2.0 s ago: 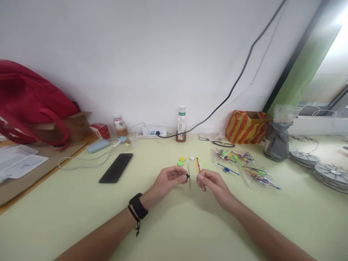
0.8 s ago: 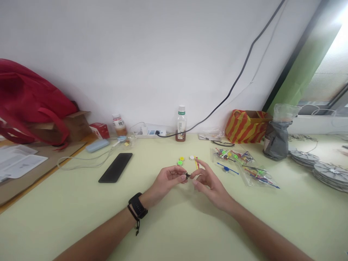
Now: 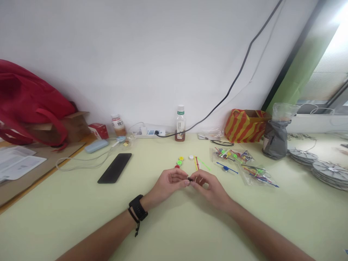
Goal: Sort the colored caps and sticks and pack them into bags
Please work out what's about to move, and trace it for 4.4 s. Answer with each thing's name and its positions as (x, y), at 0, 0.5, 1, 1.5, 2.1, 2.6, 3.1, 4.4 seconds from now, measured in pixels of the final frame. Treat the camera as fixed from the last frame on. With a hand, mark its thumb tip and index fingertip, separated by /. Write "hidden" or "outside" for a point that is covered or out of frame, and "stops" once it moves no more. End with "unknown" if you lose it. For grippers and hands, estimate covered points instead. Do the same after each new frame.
black stick with cap: (190, 179) (216, 178) (219, 176) (224, 173) stops
red cap: (177, 167) (177, 168) (179, 175) (181, 179) (182, 182) (182, 174) (185, 177) (180, 174)
red stick: (197, 163) (197, 163) (197, 163) (197, 163) (200, 170) (199, 167) (186, 177) (182, 175)
left hand: (190, 183)/(189, 178) (176, 176)/(180, 169) (179, 176)/(182, 175) (181, 181)/(183, 181) (185, 186)/(187, 184) (186, 180)/(186, 172) (190, 183)/(192, 175) (185, 176)/(184, 174)
right hand: (192, 183)/(191, 183) (218, 180)/(220, 181) (222, 181)/(224, 180) (226, 174)/(225, 175) (204, 170)/(199, 172) (202, 168)/(199, 170) (193, 178)/(186, 176) (201, 174)/(197, 169)

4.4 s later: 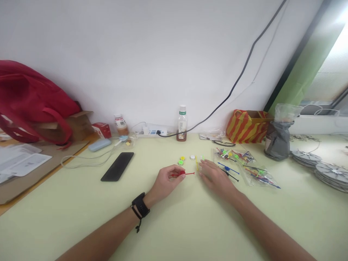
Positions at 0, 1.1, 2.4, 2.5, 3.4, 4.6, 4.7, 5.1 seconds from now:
red cap: (182, 173) (189, 176) (210, 180) (210, 180) hidden (225, 177) stops
red stick: (184, 174) (191, 177) (206, 179) (207, 179) hidden (227, 179) stops
green cap: (181, 162) (181, 162) (181, 162) (182, 163) (182, 174) (187, 174) (187, 175) (189, 177)
green stick: (207, 164) (207, 164) (207, 164) (207, 164) (207, 164) (195, 178) (194, 179) (191, 177)
left hand: (186, 175)/(186, 173) (189, 179)/(188, 175) (181, 177)/(183, 163) (182, 178)/(184, 164) (182, 178)/(184, 175) (188, 176)/(191, 172) (186, 172)/(191, 173) (192, 181)/(196, 177)
right hand: (203, 174)/(199, 168) (199, 176)/(202, 191) (210, 184)/(211, 187) (210, 183)/(211, 186) (215, 172)/(212, 170) (194, 178)/(194, 181) (194, 181)/(192, 182) (194, 178)/(193, 180)

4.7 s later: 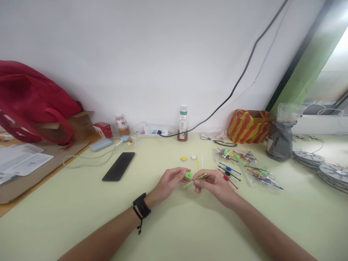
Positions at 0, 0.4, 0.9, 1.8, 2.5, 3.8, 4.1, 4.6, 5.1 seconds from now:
green cap: (188, 175) (190, 177) (190, 178) (189, 182) (191, 178) (191, 177) (191, 178) (218, 176) (219, 176)
green stick: (195, 180) (192, 178) (187, 179) (191, 182) (193, 178) (191, 185) (194, 178) (214, 174) (217, 175)
yellow cap: (184, 159) (184, 159) (184, 159) (184, 159) (184, 159) (184, 159) (184, 159) (184, 159) (183, 167)
left hand: (187, 172)/(192, 173) (193, 181)/(197, 177) (194, 183)/(196, 176) (194, 187)/(195, 184) (190, 179)/(190, 175) (191, 180)/(190, 176) (192, 179)/(192, 176) (187, 178)/(184, 159) (184, 170)/(186, 167)
right hand: (195, 181)/(193, 183) (195, 178)/(194, 181) (198, 180)/(196, 185) (199, 175)/(195, 173) (201, 179)/(200, 185) (194, 181)/(194, 181) (196, 183)/(193, 181) (220, 179)/(220, 180) (205, 171)/(202, 166)

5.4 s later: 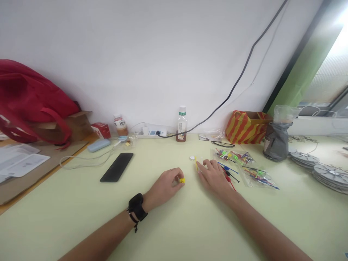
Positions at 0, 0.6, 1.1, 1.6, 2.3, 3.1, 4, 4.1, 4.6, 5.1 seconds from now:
yellow stick: (196, 165) (193, 183) (194, 179) (183, 181) (188, 187) (188, 188) (188, 183) (188, 183) (187, 184) (187, 186)
left hand: (184, 183)/(184, 180) (184, 182)/(184, 176) (183, 184)/(184, 174) (187, 191)/(190, 179) (188, 190)/(191, 188) (185, 186)/(185, 180) (187, 186)/(186, 180) (186, 185)/(186, 179) (186, 183)/(186, 181) (188, 184)/(188, 182)
right hand: (201, 173)/(198, 167) (197, 180)/(195, 185) (195, 180)/(193, 181) (192, 182)/(192, 183) (194, 183)/(194, 182) (197, 183)/(192, 168) (192, 185)/(190, 185) (194, 185)/(191, 182) (195, 189)/(191, 181) (191, 189)/(189, 187)

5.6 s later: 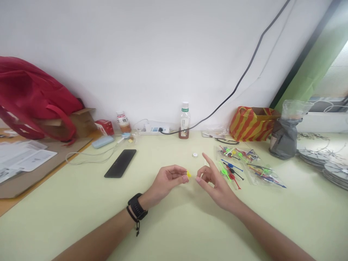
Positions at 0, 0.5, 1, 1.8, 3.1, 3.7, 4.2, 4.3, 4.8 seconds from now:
yellow cap: (189, 175) (189, 175) (188, 176) (191, 179) hidden (221, 172) stops
yellow stick: (190, 176) (191, 176) (189, 178) (193, 187) hidden (224, 176) stops
white stick: (205, 161) (205, 161) (205, 161) (205, 161) (205, 161) (187, 178) (203, 159) (203, 160) (204, 164)
left hand: (188, 179)/(188, 174) (189, 180)/(189, 174) (189, 177)/(189, 175) (191, 184)/(191, 180) (189, 182)/(190, 181) (187, 180)/(191, 180) (181, 174)/(182, 168) (181, 175)/(182, 170) (181, 177)/(183, 173)
right hand: (198, 178)/(196, 165) (196, 181)/(193, 174) (199, 184)/(197, 163) (195, 184)/(194, 187) (213, 168)/(208, 161) (199, 178)/(197, 181) (210, 165)/(204, 164) (209, 166)/(204, 164) (207, 169)/(203, 166)

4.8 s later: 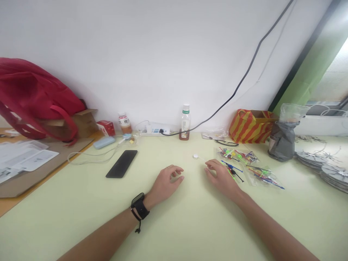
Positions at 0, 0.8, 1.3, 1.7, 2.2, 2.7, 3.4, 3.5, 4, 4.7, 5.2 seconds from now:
black stick with cap: (233, 173) (233, 173) (233, 173) (233, 173) (233, 173) (233, 173) (233, 173) (233, 173) (219, 173) (206, 174) (205, 170)
red cap: (231, 177) (231, 177) (231, 177) (231, 177) (231, 177) (231, 177) (231, 177) (231, 177) hidden hidden (214, 176)
red stick: (233, 180) (233, 180) (233, 180) (233, 180) (233, 180) (233, 180) (233, 180) (233, 180) hidden hidden (216, 177)
green cap: (226, 171) (226, 171) (226, 171) (226, 171) (226, 171) (226, 171) (226, 171) (226, 171) (223, 166) (201, 176) (202, 176)
green stick: (228, 174) (228, 174) (228, 174) (228, 174) (228, 174) (228, 174) (228, 174) (228, 174) (221, 164) (198, 176) (200, 177)
yellow cap: (221, 172) (221, 172) (221, 172) (221, 172) (221, 172) (221, 172) (221, 172) (221, 172) (221, 171) (199, 180) (198, 180)
yellow stick: (224, 176) (224, 176) (224, 176) (224, 176) (224, 176) (224, 176) (224, 176) (224, 176) (218, 167) (204, 181) (203, 181)
white cap: (195, 156) (184, 178) (190, 180) (187, 175) (189, 182) (193, 185) (190, 178) (192, 179) (184, 176) (188, 183) (186, 181)
white stick: (204, 165) (194, 179) (195, 178) (188, 182) (193, 181) (195, 187) (193, 184) (194, 185) (186, 177) (185, 184) (183, 181)
blue stick with cap: (231, 167) (231, 167) (231, 167) (231, 167) (231, 167) (231, 167) (231, 167) (231, 167) (215, 169) (197, 172) (196, 172)
left hand: (182, 177)/(184, 173) (188, 182)/(187, 178) (193, 185)/(194, 180) (191, 181)/(187, 177) (192, 185)/(192, 184) (194, 186)/(195, 184) (190, 180)/(189, 177) (191, 181)/(190, 179) (187, 181)/(185, 167) (189, 186)/(191, 178) (187, 184)/(191, 173)
right hand: (207, 170)/(204, 167) (201, 177)/(209, 183) (195, 178)/(199, 179) (193, 182)/(189, 177) (197, 176)/(196, 173) (199, 172)/(198, 166) (196, 180)/(198, 183) (195, 181)/(196, 183) (215, 167)/(218, 163) (202, 184)/(196, 167) (217, 181)/(213, 171)

